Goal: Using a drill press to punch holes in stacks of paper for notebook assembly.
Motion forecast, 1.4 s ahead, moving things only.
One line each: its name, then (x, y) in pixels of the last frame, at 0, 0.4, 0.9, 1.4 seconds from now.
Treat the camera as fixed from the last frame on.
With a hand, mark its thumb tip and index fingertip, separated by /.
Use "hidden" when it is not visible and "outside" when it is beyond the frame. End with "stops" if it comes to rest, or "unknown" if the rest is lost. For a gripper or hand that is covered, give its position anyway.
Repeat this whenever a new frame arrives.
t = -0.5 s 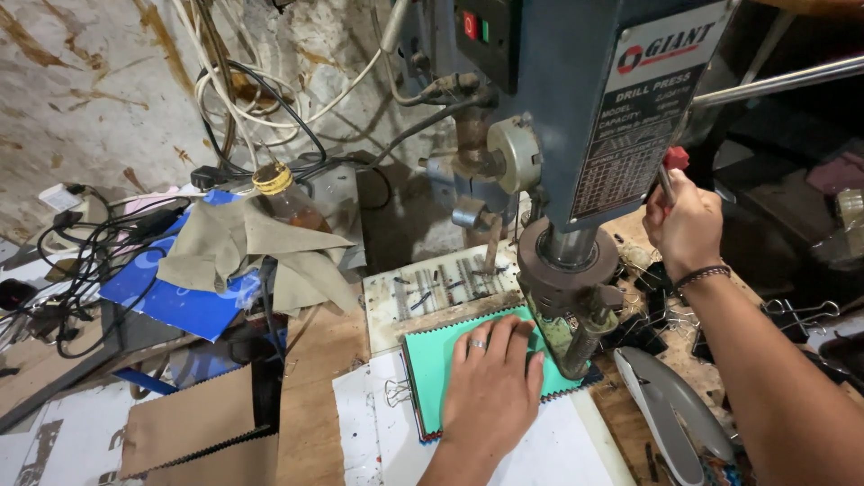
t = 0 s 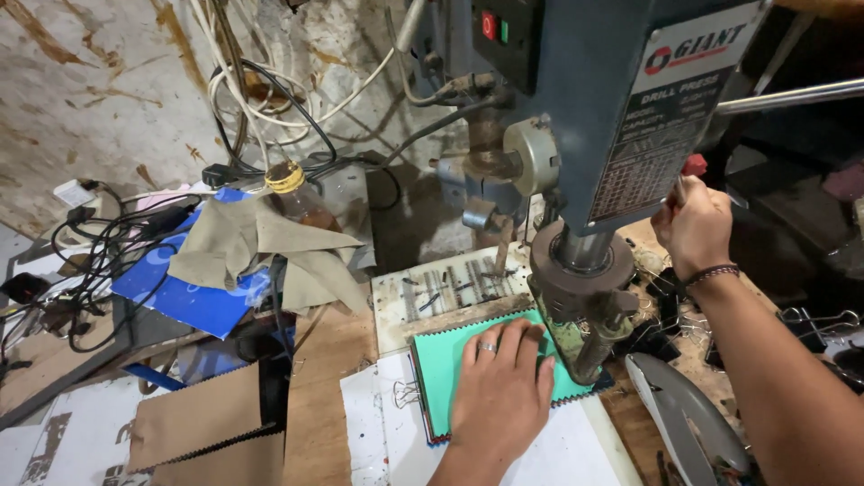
drill press feed handle with chrome spokes and red knobs: (686, 178) (688, 176) (712, 180) (753, 186)
right hand: (685, 181)/(689, 208) (679, 185)/(698, 210) (765, 185)/(738, 252) (862, 31)/outside

